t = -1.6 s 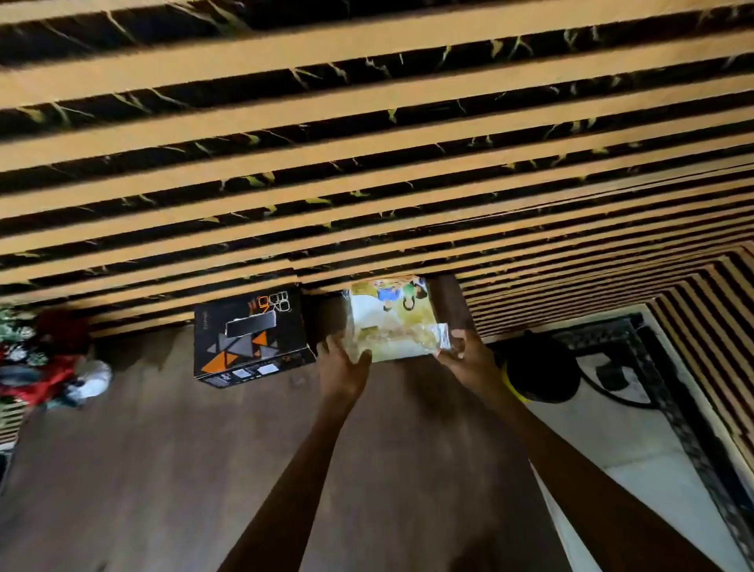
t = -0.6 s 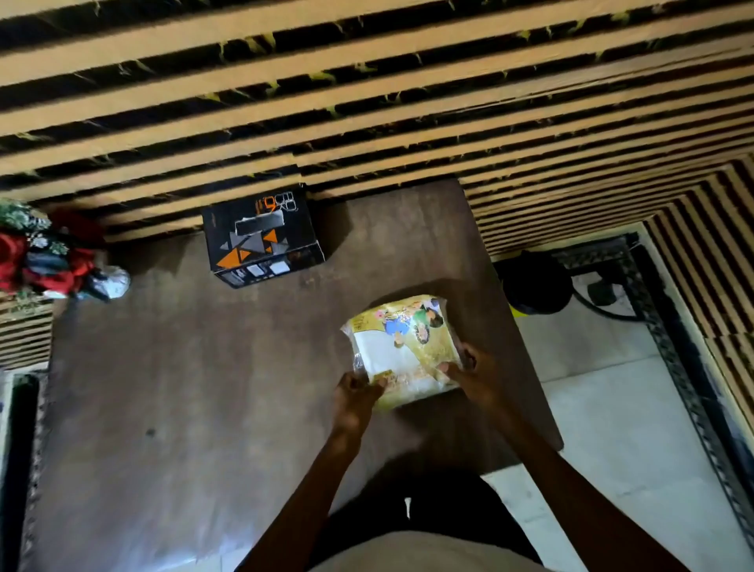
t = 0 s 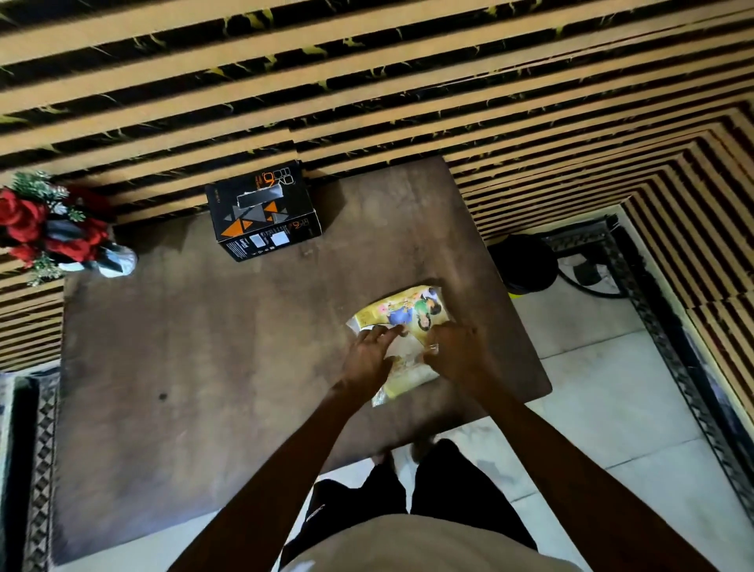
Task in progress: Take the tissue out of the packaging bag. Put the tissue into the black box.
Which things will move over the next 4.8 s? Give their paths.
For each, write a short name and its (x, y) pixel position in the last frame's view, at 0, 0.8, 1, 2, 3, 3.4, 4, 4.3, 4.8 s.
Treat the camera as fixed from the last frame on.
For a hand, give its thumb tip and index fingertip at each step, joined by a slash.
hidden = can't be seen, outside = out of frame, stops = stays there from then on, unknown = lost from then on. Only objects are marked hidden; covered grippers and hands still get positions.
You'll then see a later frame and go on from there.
clear and yellow plastic packaging bag: (403, 336) (402, 338) (404, 339) (421, 335) (411, 337) (410, 340) (387, 290) (411, 283) (417, 276)
white tissue stack with orange border: (405, 353) (406, 355) (408, 359) (434, 350) (411, 344) (410, 345) (486, 311) (436, 368) (437, 365)
left hand: (392, 358)/(398, 327) (401, 365)/(401, 334) (403, 366)/(400, 333) (443, 375)/(445, 377) (373, 332)/(366, 333) (359, 340)/(363, 337) (351, 308)/(345, 308) (361, 294)/(355, 299) (362, 288)/(351, 287)
right hand: (420, 355)/(429, 342) (415, 355)/(416, 361) (424, 365)/(420, 364) (464, 382)/(462, 381) (424, 339)/(422, 346) (446, 344)/(443, 346) (512, 332)/(503, 308) (463, 365)/(461, 348) (472, 326)/(468, 326)

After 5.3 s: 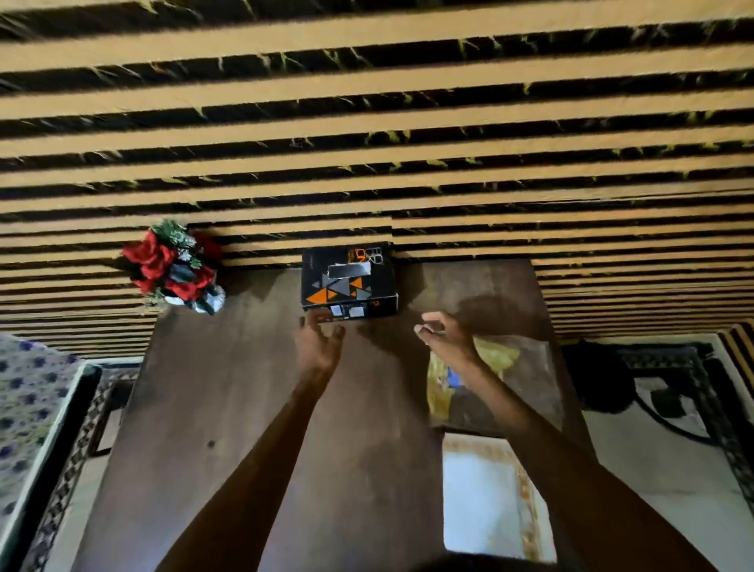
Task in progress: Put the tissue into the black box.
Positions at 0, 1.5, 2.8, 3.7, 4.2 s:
white tissue stack with orange border: (492, 498) (492, 498) (492, 498) (471, 502) (417, 462)
black box with orange triangles: (349, 283) (315, 457) (292, 458) (289, 463) (286, 465)
left hand: (343, 326)/(330, 316) (273, 503)/(248, 477) (365, 487)/(369, 440) (369, 532)/(361, 417) (363, 531)/(364, 419)
right hand: (416, 330)/(421, 323) (360, 495)/(374, 469) (423, 468)/(428, 456) (501, 516)/(496, 495) (451, 477)/(461, 448)

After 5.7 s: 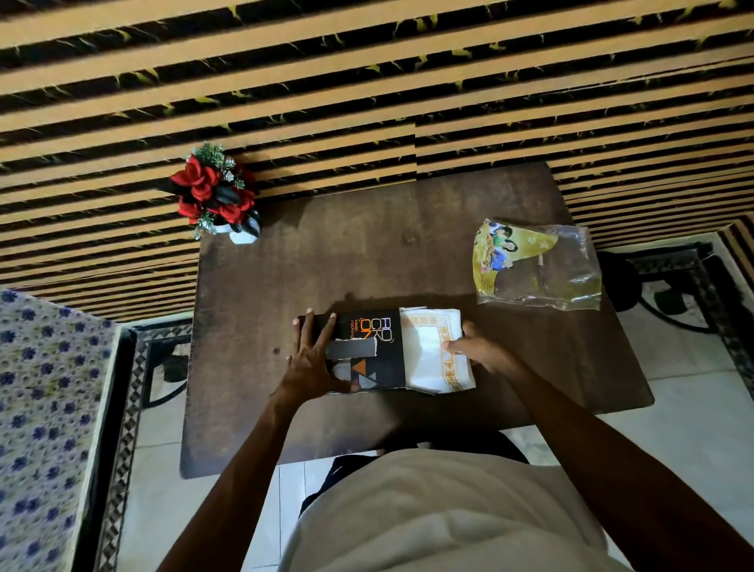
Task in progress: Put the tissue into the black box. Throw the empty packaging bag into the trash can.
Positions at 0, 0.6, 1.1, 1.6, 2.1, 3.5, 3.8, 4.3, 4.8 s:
clear and yellow plastic packaging bag: (536, 265) (536, 265) (536, 265) (536, 265) (536, 265) (536, 265) (528, 236) (502, 249) (562, 244)
white tissue stack with orange border: (434, 349) (355, 347) hidden hidden hidden hidden hidden hidden hidden
black box with orange triangles: (351, 350) (354, 348) (348, 348) (346, 348) (355, 347) (359, 195) (358, 188) (373, 189) (373, 189)
left hand: (361, 389)/(331, 316) (346, 390)/(318, 315) (388, 385)/(371, 301) (412, 369)/(409, 330) (339, 345)/(302, 321) (332, 192)/(307, 173) (400, 201)/(401, 187) (508, 237)/(492, 211) (604, 227)/(594, 220)
right hand: (444, 347)/(449, 334) (404, 354)/(394, 345) (440, 345)/(447, 345) (434, 343)/(439, 335) (405, 342)/(408, 338) (392, 188)/(401, 181) (458, 230)/(475, 219) (533, 229)/(525, 223) (619, 241)/(622, 204)

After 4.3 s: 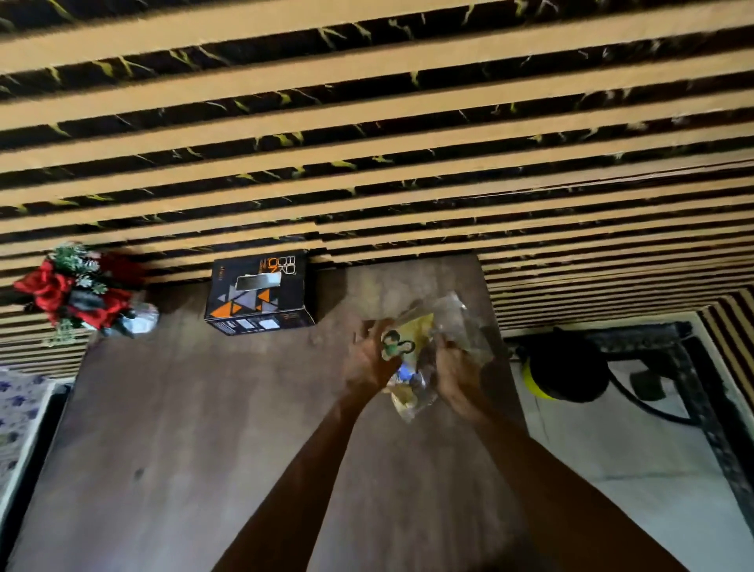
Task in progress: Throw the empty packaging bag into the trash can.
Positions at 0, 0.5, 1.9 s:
clear and yellow plastic packaging bag: (428, 348) (471, 351) (540, 382)
left hand: (403, 359)/(391, 325) (499, 368)/(492, 355) (570, 362)/(569, 357)
right hand: (438, 347)/(435, 336) (510, 393)/(521, 342) (576, 362)/(582, 353)

